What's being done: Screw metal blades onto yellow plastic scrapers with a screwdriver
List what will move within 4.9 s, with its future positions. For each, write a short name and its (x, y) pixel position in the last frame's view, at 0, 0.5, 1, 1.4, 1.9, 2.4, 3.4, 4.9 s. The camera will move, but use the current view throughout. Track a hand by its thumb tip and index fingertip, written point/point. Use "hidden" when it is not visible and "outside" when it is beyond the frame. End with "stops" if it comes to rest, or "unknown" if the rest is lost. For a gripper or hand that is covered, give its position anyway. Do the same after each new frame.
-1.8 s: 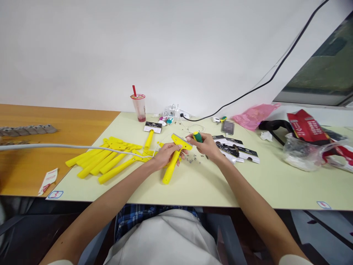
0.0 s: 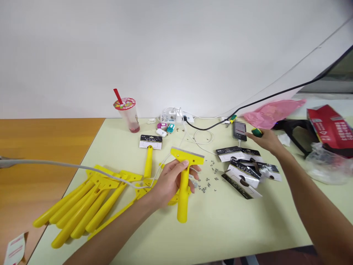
yellow plastic scraper with metal blade: (185, 179) (182, 197) (179, 193) (178, 193) (179, 197) (179, 198) (182, 208) (184, 216)
green and yellow screwdriver: (258, 133) (219, 145) (206, 157) (207, 156) (209, 155) (207, 156) (208, 176) (198, 178)
left hand: (191, 161)/(193, 170) (187, 176)/(191, 185) (184, 174)/(186, 182) (184, 176)/(184, 181) (185, 179)/(182, 185) (186, 180)/(183, 185) (195, 194)/(192, 194) (200, 203)/(197, 202)
right hand: (246, 135)/(256, 139) (209, 150)/(221, 149) (205, 164)/(208, 160) (205, 163)/(210, 160) (209, 164)/(212, 159) (205, 162)/(211, 159) (192, 180)/(192, 176) (186, 197)/(194, 184)

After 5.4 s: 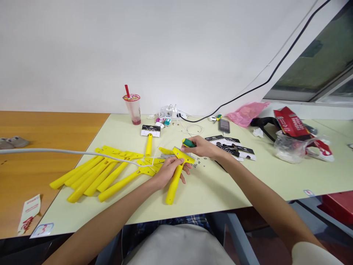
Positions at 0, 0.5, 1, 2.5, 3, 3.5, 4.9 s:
yellow plastic scraper with metal blade: (178, 172) (178, 171) (172, 163) (178, 169) (178, 170) (178, 167) (195, 115)
green and yellow screwdriver: (190, 144) (193, 141) (198, 147) (195, 153) (195, 150) (196, 149) (231, 94)
left hand: (187, 158)/(185, 163) (186, 157)/(184, 162) (178, 148)/(178, 153) (186, 155)/(184, 162) (185, 155)/(185, 161) (185, 151)/(184, 157) (207, 88)/(202, 91)
right hand: (179, 151)/(187, 151) (182, 146)/(188, 149) (192, 150)/(197, 150) (185, 154)/(192, 158) (183, 156)/(190, 154) (184, 153)/(190, 152) (219, 80)/(210, 89)

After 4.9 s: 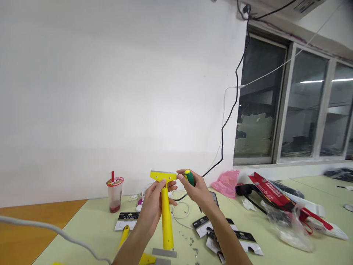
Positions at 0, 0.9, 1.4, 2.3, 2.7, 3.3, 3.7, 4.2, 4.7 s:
yellow plastic scraper with metal blade: (165, 202) (168, 197) (168, 189) (163, 196) (164, 200) (158, 211) (148, 260) outside outside
green and yellow screwdriver: (191, 180) (189, 181) (190, 181) (199, 178) (201, 180) (199, 183) (185, 217) (182, 235) (181, 240)
left hand: (170, 179)/(169, 179) (176, 191)/(164, 171) (171, 195)/(180, 183) (166, 185)/(164, 172) (166, 193)/(166, 174) (163, 203)/(160, 186) (155, 246)/(152, 228) (158, 252)/(156, 232) (159, 254)/(157, 234)
right hand: (178, 173)/(177, 175) (175, 177)/(178, 181) (175, 177)/(179, 182) (185, 172)/(185, 177) (186, 177)/(186, 181) (186, 181)/(191, 181) (183, 226)/(184, 218) (186, 234)/(178, 234) (184, 241)/(177, 239)

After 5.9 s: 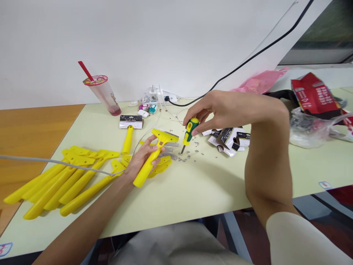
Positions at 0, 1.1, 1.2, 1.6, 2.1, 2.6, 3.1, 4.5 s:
yellow plastic scraper with metal blade: (153, 156) (158, 160) stops
green and yellow screwdriver: (189, 133) (179, 118) (180, 118) (179, 119) (178, 122) (177, 120) (178, 120) (168, 119)
left hand: (158, 147)/(157, 135) (163, 151)/(162, 144) stops
right hand: (191, 135)/(185, 129) (184, 119)/(177, 111) (184, 119)/(178, 112) (183, 121)/(176, 114) (182, 128)/(175, 119) (181, 124)/(176, 115) (183, 123)/(175, 114) (156, 118)/(160, 119)

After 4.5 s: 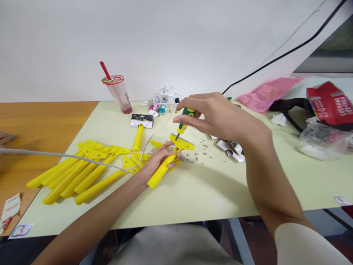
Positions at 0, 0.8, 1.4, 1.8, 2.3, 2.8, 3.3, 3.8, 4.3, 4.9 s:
green and yellow screwdriver: (185, 120) (172, 121) (173, 115) (173, 117) (174, 118) stops
left hand: (175, 151)/(173, 142) (169, 148)/(166, 138) (170, 148)/(166, 139) (170, 149)/(167, 140) (171, 149)/(167, 140) (170, 148)/(166, 140) (170, 149)/(168, 140) (170, 148)/(166, 139) (170, 149)/(167, 139) (172, 150)/(168, 142)
right hand: (175, 118)/(176, 119) (168, 122)/(164, 120) (169, 119)/(163, 114) (170, 123)/(159, 114) (172, 124)/(161, 115) (170, 125)/(160, 116) (167, 125)/(160, 118) (166, 126)/(159, 119) (166, 125)/(159, 117) (167, 126)/(160, 120)

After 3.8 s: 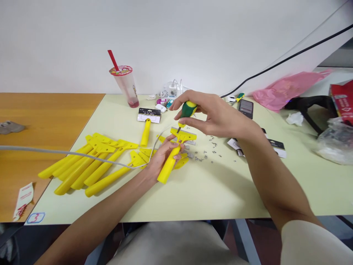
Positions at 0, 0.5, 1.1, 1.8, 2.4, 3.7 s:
yellow plastic scraper with metal blade: (174, 153) (175, 154) (176, 156) (174, 155) (174, 152) (168, 148)
green and yellow screwdriver: (185, 114) (186, 113) (187, 115) (186, 114) (195, 110) (198, 144)
left hand: (180, 145)/(175, 136) (181, 145)/(176, 136) (182, 147)/(177, 138) (180, 145)/(175, 136) (180, 143)/(175, 133) (172, 141)/(167, 128)
right hand: (181, 122)/(172, 114) (180, 121)/(173, 112) (181, 121)/(173, 115) (183, 124)/(174, 110) (195, 119)/(185, 110) (196, 153)/(195, 150)

